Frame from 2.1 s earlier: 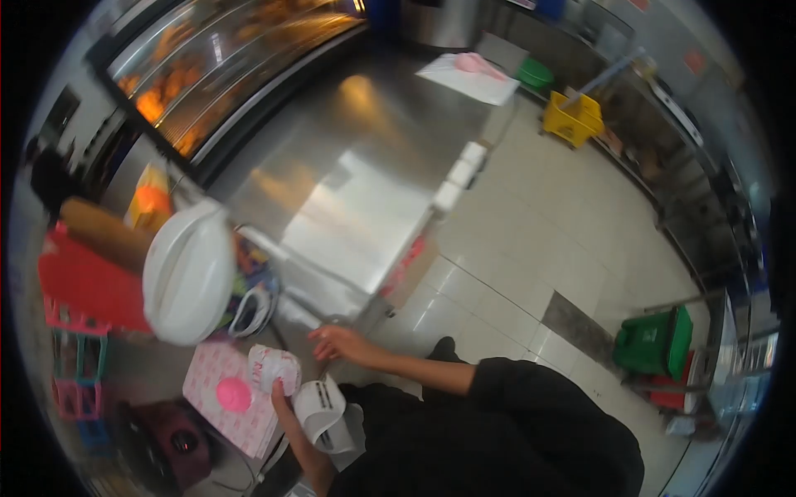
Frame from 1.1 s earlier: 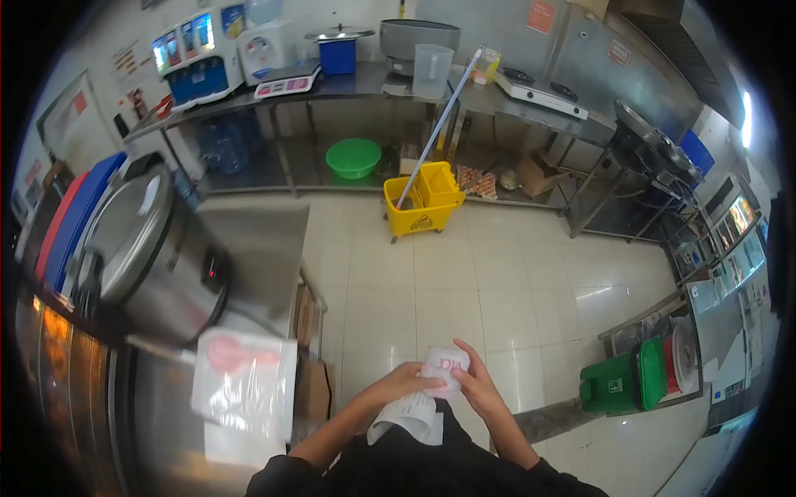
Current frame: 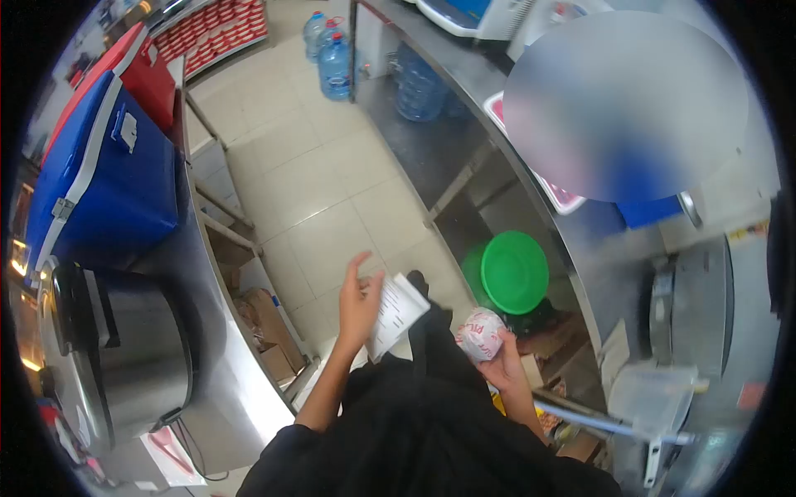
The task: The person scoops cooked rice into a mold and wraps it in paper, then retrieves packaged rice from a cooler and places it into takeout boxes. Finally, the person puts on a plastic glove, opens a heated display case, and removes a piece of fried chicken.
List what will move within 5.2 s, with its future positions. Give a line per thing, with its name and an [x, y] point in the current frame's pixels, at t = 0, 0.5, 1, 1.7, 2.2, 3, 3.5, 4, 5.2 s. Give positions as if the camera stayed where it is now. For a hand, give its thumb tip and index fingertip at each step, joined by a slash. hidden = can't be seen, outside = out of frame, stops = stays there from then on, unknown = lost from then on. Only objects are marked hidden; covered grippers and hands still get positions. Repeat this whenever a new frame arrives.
rice packet in pink-printed paper: [481, 334] [370, 141] [308, 15] [207, 14] [163, 48] [117, 121] stops
white paper receipts: [396, 313] [343, 108] [285, 10] [197, 18] [144, 61] [137, 9] hidden hidden [68, 107]
red cooler lid: [99, 72] [99, 72] [99, 72] [99, 72] [99, 72] [82, 88] hidden hidden hidden
plain white rice packet: hidden hidden hidden hidden hidden hidden [79, 66] hidden [100, 116]
left hand: [385, 279]/[373, 259] [320, 104]/[305, 96] [285, 9]/[269, 8] [201, 18]/[195, 19] [149, 58]/[141, 64] [135, 27]/[131, 23] unknown
right hand: [504, 326]/[482, 316] [376, 110]/[358, 126] outside/[301, 6] [201, 7]/[199, 13] [157, 44]/[156, 49] [78, 94]/[70, 97] unknown

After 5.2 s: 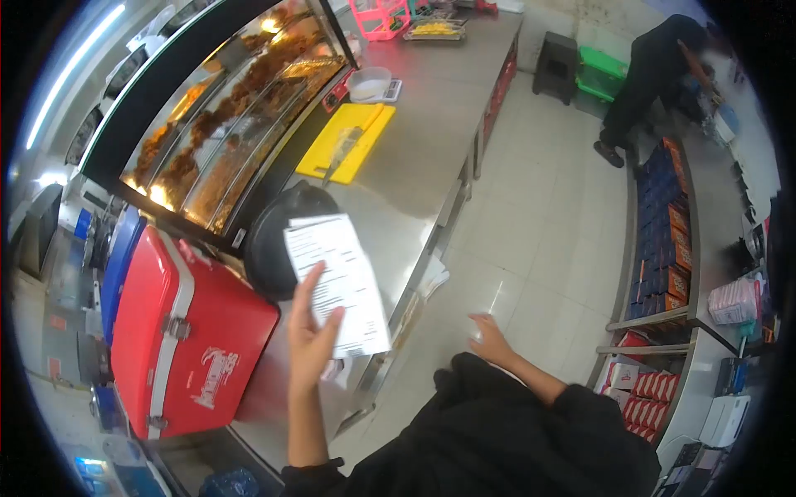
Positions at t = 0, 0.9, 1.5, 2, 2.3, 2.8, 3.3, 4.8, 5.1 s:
white paper receipts: [338, 285] [574, 72] [525, 84] [470, 94] hidden hidden hidden [415, 74] [397, 106]
plain white rice packet: [476, 333] [595, 182] hidden hidden hidden hidden hidden [364, 312] [364, 312]
red takeout box: hidden hidden hidden [490, 63] [490, 64] [489, 69] [522, 81] [459, 59] [428, 86]
red takeout box: hidden hidden hidden [498, 72] [502, 74] [509, 79] [516, 84] [376, 156] [376, 156]
left hand: [341, 312]/[318, 267] [575, 85]/[558, 57] [529, 90]/[527, 83] [469, 86]/[462, 91] [468, 68]/[467, 79] [468, 73]/[462, 81] [510, 80]/[500, 88] [475, 76]/[434, 79] [443, 90]/[410, 111]
right hand: [471, 341]/[471, 315] [591, 170]/[594, 163] [559, 110]/[560, 110] [500, 75]/[500, 74] [492, 67]/[494, 67] [488, 67]/[489, 71] [528, 84]/[529, 87] [447, 43]/[432, 47] [439, 69]/[410, 79]

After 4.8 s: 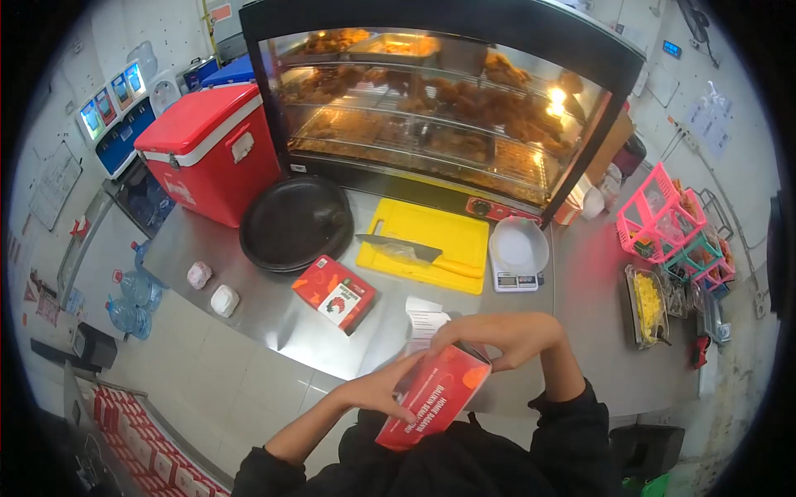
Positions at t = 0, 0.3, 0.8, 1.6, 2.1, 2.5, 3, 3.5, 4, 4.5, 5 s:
rice packet in pink-printed paper: [199, 275] [199, 275] [199, 275] [199, 275] [199, 275] [199, 275] [199, 275] [201, 271] [222, 288] [370, 331] [398, 371]
white paper receipts: [425, 323] [394, 299] [334, 327] [230, 250] [276, 270] [245, 290] [206, 318] [172, 241] [196, 236] [354, 249] [293, 285]
plain white rice packet: [224, 301] [224, 301] [224, 301] [224, 301] [224, 301] [224, 301] [224, 301] [221, 296] [373, 283] [375, 293] [377, 303]
red takeout box: [433, 398] [412, 346] [454, 327] [460, 304] stops
red takeout box: [333, 293] [333, 293] [333, 293] [313, 299] [328, 312] [317, 337] [357, 297] [374, 284] stops
left hand: [414, 420]/[428, 354] [407, 370]/[384, 323] [320, 359]/[337, 342] [258, 296]/[262, 281] [305, 329]/[309, 313] [293, 357]/[297, 336] [233, 348]/[242, 350] [203, 283]/[192, 266] [224, 296]/[217, 278] [359, 341]/[351, 302] [284, 315]/[283, 311]
right hand: [476, 374]/[433, 352] [436, 361]/[425, 316] [480, 295]/[477, 280] [314, 296]/[298, 291] [303, 325]/[341, 282] [333, 335]/[341, 300] [374, 277]/[382, 254] [213, 312]/[211, 285] [355, 296]/[360, 270] [363, 324]/[385, 313] [399, 375]/[404, 359]

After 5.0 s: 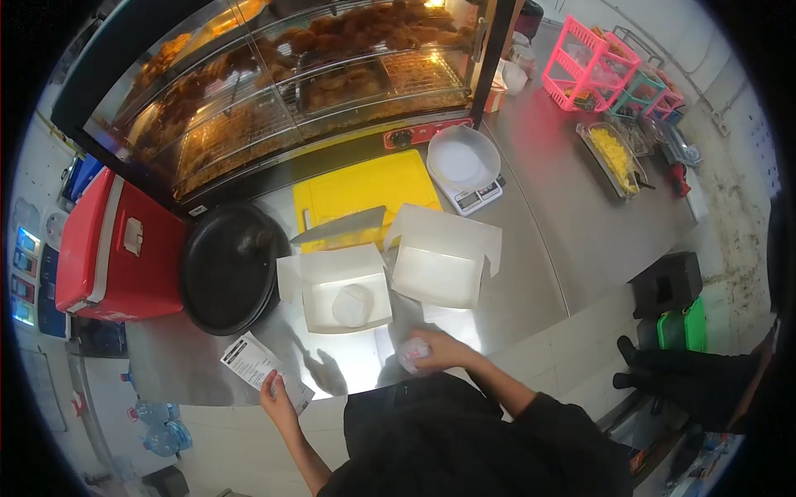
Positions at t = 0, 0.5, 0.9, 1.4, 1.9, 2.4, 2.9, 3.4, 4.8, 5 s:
rice packet in pink-printed paper: [414, 354] [420, 345] [420, 345] [420, 345] [414, 344] [435, 267] [440, 276] stops
white paper receipts: [262, 369] [273, 368] [270, 370] [290, 366] [319, 380] [297, 387] [318, 369] [380, 363] stops
red takeout box: [442, 258] [446, 258] [534, 277] [451, 277] [444, 262] stops
red takeout box: [338, 292] [338, 292] [338, 292] [338, 292] [338, 292] [338, 292] [342, 286] [363, 310] stops
clear plastic glove: [339, 234] [339, 234] [339, 234] [339, 234] [339, 234] [339, 234] [339, 234] [339, 234] [324, 242] [307, 281]
left hand: [277, 377]/[274, 372] [284, 376]/[283, 369] [279, 379]/[275, 371] [293, 384]/[295, 368] [313, 398]/[320, 381] [292, 397]/[291, 378] [322, 382]/[316, 365] [304, 355]/[302, 348] [322, 263]/[319, 258] [316, 294]/[315, 283]
right hand: [419, 366]/[413, 345] [400, 254]/[410, 256] [575, 303]/[575, 280] [405, 284]/[405, 273] [411, 370]/[408, 342] [434, 287]/[431, 259] [370, 331]/[363, 325] [399, 313]/[390, 300] [340, 240]/[325, 236] [326, 300]/[316, 303]

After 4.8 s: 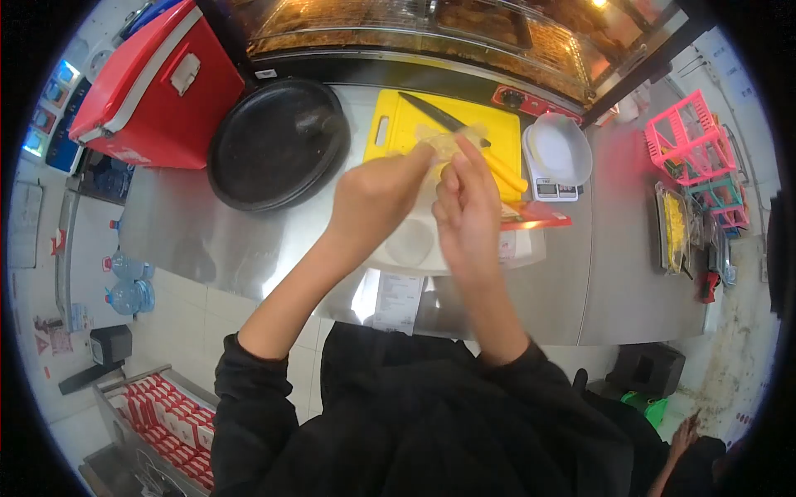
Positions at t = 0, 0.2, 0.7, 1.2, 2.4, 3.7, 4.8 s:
clear plastic glove: [445, 149] [410, 176] [397, 195] [268, 156] [322, 157] outside [230, 83]
sliding glass door: [342, 22] [342, 22] [342, 22] [342, 22] outside outside outside
piece of fried chicken: hidden hidden hidden hidden hidden outside [214, 66]
left hand: [426, 170]/[427, 163] [409, 201]/[418, 187] [388, 267]/[406, 247] [273, 214]/[258, 200] [238, 5]/outside [166, 222]/[164, 215] [166, 213]/[164, 208]
right hand: [461, 156]/[442, 143] [412, 213]/[397, 211] [470, 204]/[416, 165] [329, 144]/[277, 128] [359, 117]/[359, 80] outside [205, 75]/[221, 57]

